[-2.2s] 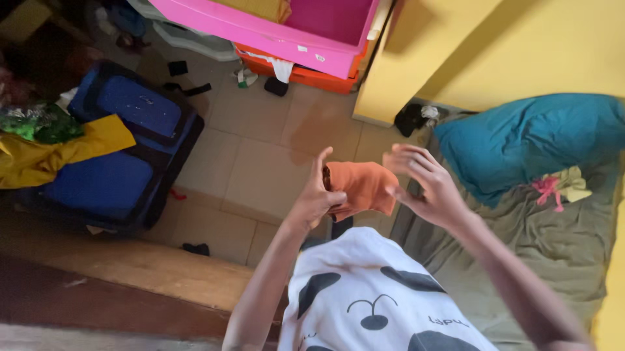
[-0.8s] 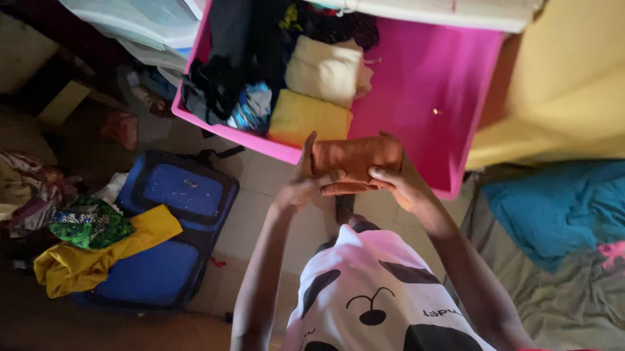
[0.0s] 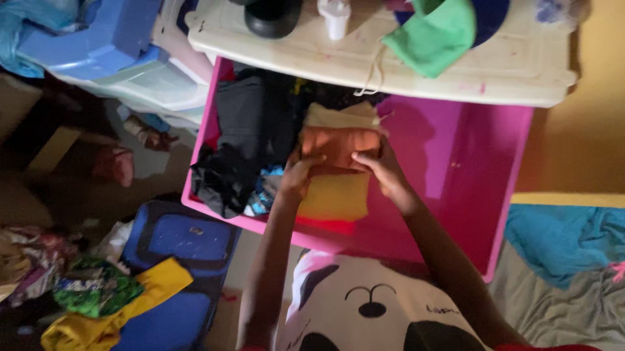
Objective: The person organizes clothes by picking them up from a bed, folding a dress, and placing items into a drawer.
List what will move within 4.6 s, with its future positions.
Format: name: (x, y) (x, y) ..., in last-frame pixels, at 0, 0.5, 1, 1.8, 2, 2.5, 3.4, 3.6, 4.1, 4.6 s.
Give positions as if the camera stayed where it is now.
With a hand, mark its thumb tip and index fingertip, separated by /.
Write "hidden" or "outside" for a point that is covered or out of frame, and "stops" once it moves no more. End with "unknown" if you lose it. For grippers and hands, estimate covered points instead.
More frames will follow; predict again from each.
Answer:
folded rust-orange garment: (340, 148) (339, 152) (339, 144) (341, 146) (343, 148) (335, 171) (328, 197) (326, 194) stops
left hand: (323, 159)/(313, 136) (322, 163)/(307, 137) (323, 153)/(307, 127) (325, 151)/(310, 119) (325, 154)/(304, 124) (317, 175)/(300, 145) (315, 204)/(323, 171) (315, 205)/(323, 169) (337, 215)/(325, 166) (335, 198)/(325, 164)
right hand: (357, 151)/(366, 132) (355, 161)/(365, 142) (349, 158)/(365, 140) (348, 160)/(367, 143) (354, 159)/(367, 142) (355, 173)/(359, 165) (324, 214)/(326, 171) (321, 218)/(324, 170) (328, 198)/(327, 170) (333, 199)/(329, 171)

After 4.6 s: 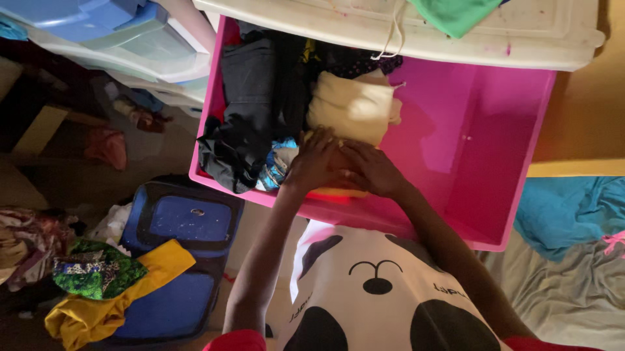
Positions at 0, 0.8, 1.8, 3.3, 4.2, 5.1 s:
left hand: (347, 173)/(335, 138) (342, 139)/(337, 115) (352, 76)/(341, 43) (331, 173)/(325, 140) (336, 169)/(341, 146) (325, 187)/(326, 181)
right hand: (346, 174)/(341, 144) (364, 80)/(374, 49) (357, 76)/(364, 48) (358, 181)/(354, 145) (360, 163)/(361, 152) (366, 195)/(359, 185)

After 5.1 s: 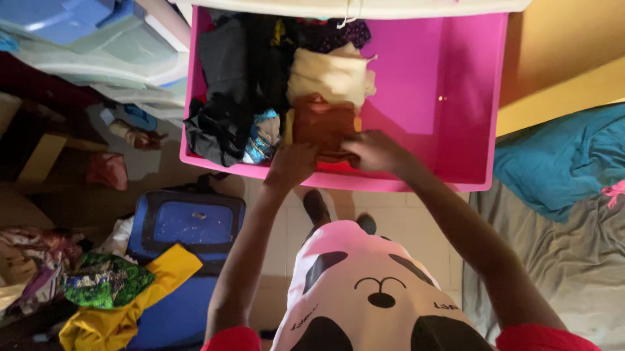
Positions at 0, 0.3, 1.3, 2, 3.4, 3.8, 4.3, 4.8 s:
folded rust-orange garment: (323, 127) (319, 132) (330, 140) (336, 143) (330, 144) (331, 144) (317, 131) (317, 131)
left hand: (311, 157)/(311, 152) (316, 165)/(306, 160) (323, 115)/(324, 84) (341, 119)/(335, 104) (331, 167)/(329, 116) (327, 137)/(342, 106) (430, 138)/(440, 120) (543, 285)/(544, 280)
right hand: (351, 159)/(343, 149) (347, 172)/(340, 156) (344, 136)/(332, 125) (355, 125)/(340, 109) (341, 157)/(333, 126) (339, 144)/(340, 131) (452, 157)/(470, 137) outside/(559, 345)

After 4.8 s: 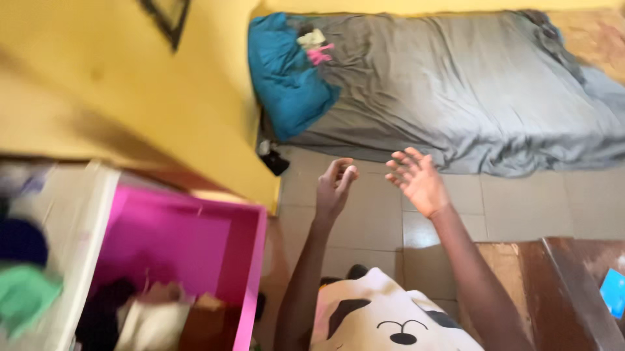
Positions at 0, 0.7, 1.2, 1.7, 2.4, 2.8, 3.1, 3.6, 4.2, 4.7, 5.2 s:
left hand: (351, 169)/(350, 163) (476, 109)/(479, 110) outside outside outside outside outside outside outside outside outside
right hand: (428, 158)/(407, 153) (569, 151)/(547, 146) (577, 25)/(541, 16) outside outside outside outside outside outside outside outside

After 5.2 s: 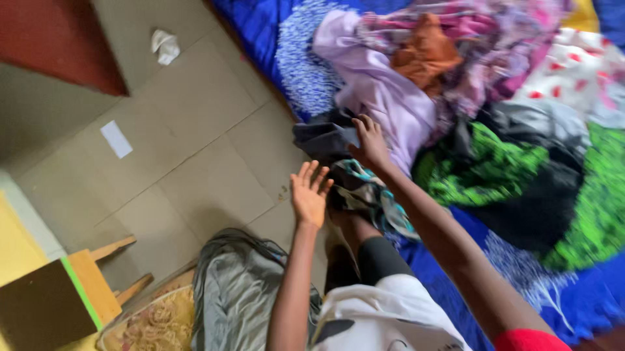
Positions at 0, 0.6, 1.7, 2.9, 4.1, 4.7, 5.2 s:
teal, grey and black patterned dress: (355, 178) (356, 97) (356, 19) (247, 303) (215, 235) (220, 247) (217, 242)
left hand: (294, 180)/(311, 167) (319, 153)/(320, 150) outside outside/(172, 341) (161, 222)/(209, 193) (219, 232)/(245, 213) (221, 255)/(249, 250)
right hand: (351, 151)/(355, 125) (390, 36)/(374, 34) (420, 22)/outside (256, 321)/(330, 303) outside/(287, 336) (273, 330)/(276, 311) (274, 277)/(290, 277)

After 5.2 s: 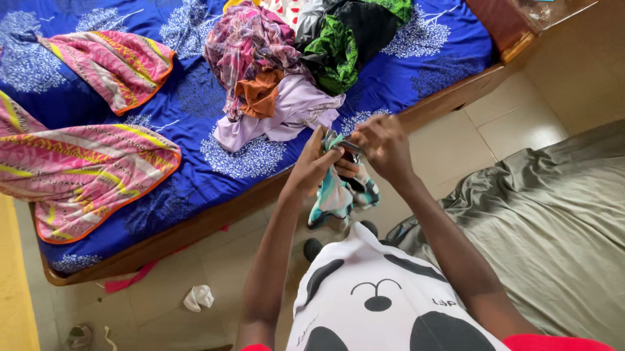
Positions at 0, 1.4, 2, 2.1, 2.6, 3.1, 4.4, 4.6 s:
teal, grey and black patterned dress: (342, 180) (330, 184) (348, 190) (346, 188) (341, 184) (341, 166) (347, 123) (341, 126)
left hand: (339, 149)/(339, 135) (308, 161)/(303, 146) (334, 183)/(325, 174) (331, 187)/(329, 175) (352, 146)/(359, 136) (308, 130)/(290, 110) (243, 76)/(245, 65) (224, 79)/(233, 81)
right hand: (360, 130)/(362, 124) (351, 138)/(347, 142) (375, 131)/(374, 137) (381, 130)/(380, 135) (355, 173)/(359, 156) (390, 156)/(380, 147) (455, 84)/(451, 85) (457, 87)/(453, 95)

